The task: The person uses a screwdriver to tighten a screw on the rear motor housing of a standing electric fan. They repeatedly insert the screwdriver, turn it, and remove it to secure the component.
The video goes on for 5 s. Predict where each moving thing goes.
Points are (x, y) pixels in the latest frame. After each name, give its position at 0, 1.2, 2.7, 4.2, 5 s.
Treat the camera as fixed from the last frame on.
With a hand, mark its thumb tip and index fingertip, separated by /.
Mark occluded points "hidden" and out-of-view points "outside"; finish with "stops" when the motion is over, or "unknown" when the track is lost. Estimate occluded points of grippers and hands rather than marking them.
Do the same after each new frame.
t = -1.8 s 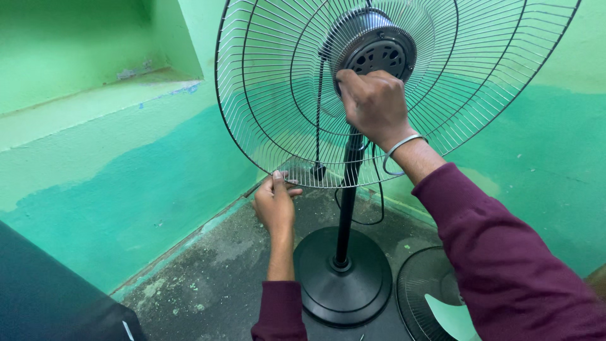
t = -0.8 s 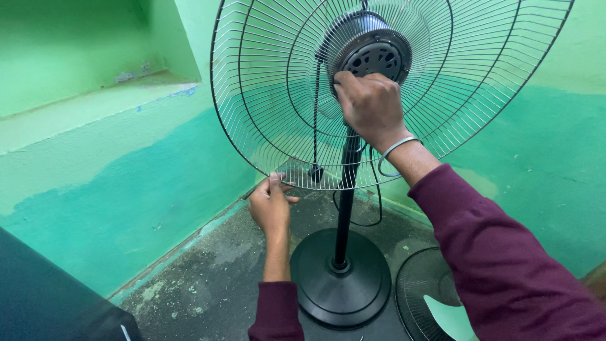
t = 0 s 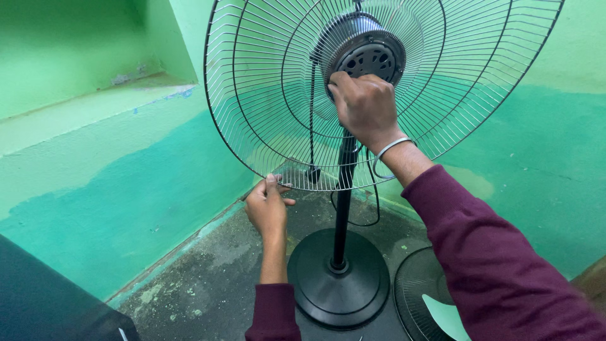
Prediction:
left hand: (270, 177)/(279, 179) (270, 176)/(279, 179) (268, 175)/(279, 179) (271, 176)/(280, 179) (297, 203)/(288, 188)
right hand: (330, 88)/(333, 84) (330, 88)/(331, 82) (325, 89)/(333, 91) (328, 88)/(330, 83) (348, 179)/(360, 182)

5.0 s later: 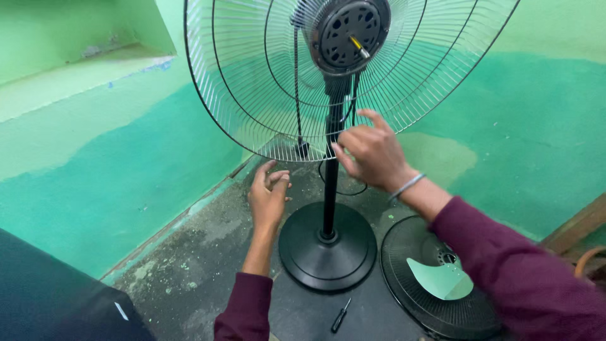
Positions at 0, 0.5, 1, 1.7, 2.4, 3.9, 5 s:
black-handled screwdriver: (341, 316) (348, 309) (343, 306) (344, 276) (349, 181) (401, 161) (433, 93)
small metal screw: hidden hidden hidden hidden (351, 149) (355, 127) (381, 72)
left hand: (284, 177)/(274, 162) (340, 207)/(340, 204) (350, 225)/(348, 222) (365, 202)/(361, 186) (347, 172)/(347, 150) (378, 161)/(363, 130) (282, 139)/(248, 113)
right hand: (334, 149)/(346, 151) (353, 319)/(360, 302) (336, 304)/(350, 303) (331, 247)/(327, 230) (353, 192)/(345, 189) (392, 171)/(378, 165) (394, 107)/(399, 88)

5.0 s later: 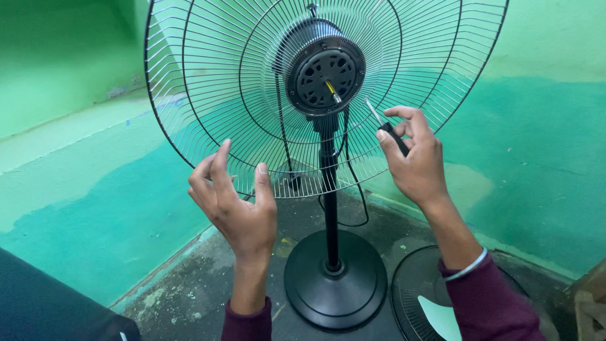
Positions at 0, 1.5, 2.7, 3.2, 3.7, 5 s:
black-handled screwdriver: (386, 127) (380, 103) (381, 101) (372, 96) (377, 89) (379, 83)
small metal screw: (366, 99) (360, 74) (359, 75) stops
left hand: (264, 168)/(227, 144) (234, 171)/(189, 149) (232, 170)/(191, 147) (228, 168)/(187, 145) (227, 168)/(188, 146) (227, 169)/(193, 148)
right hand: (381, 134)/(386, 115) (379, 110)/(386, 96) (378, 106)/(385, 93) (371, 104)/(375, 84) (375, 91)/(389, 81) (368, 96)/(391, 79)

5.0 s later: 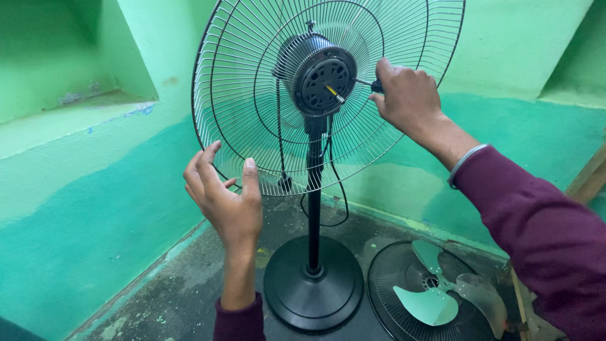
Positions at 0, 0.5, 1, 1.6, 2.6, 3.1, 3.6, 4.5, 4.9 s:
right hand: (368, 97)/(387, 83) (378, 94)/(379, 80) (380, 96)/(368, 86) (376, 96)/(367, 87) (374, 97)/(367, 88) (375, 93)/(369, 86) (374, 94)/(369, 85) (367, 92)/(383, 78) (367, 95)/(384, 81)

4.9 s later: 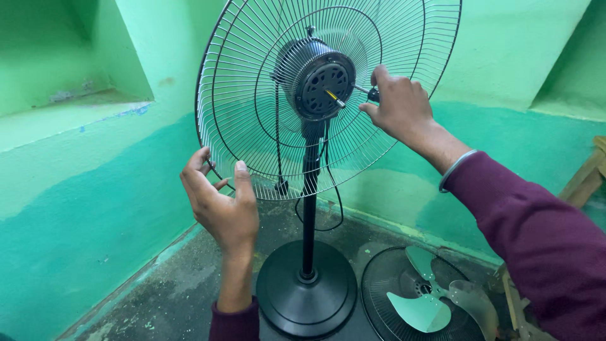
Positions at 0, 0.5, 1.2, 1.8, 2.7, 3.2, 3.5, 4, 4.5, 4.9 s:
right hand: (363, 103)/(379, 90) (370, 101)/(386, 89) (366, 93)/(385, 93) (364, 95)/(380, 91) (364, 94)/(384, 94) (366, 97)/(385, 90) (367, 101)/(386, 89) (367, 89)/(387, 92) (366, 97)/(384, 91) (365, 100)/(385, 89)

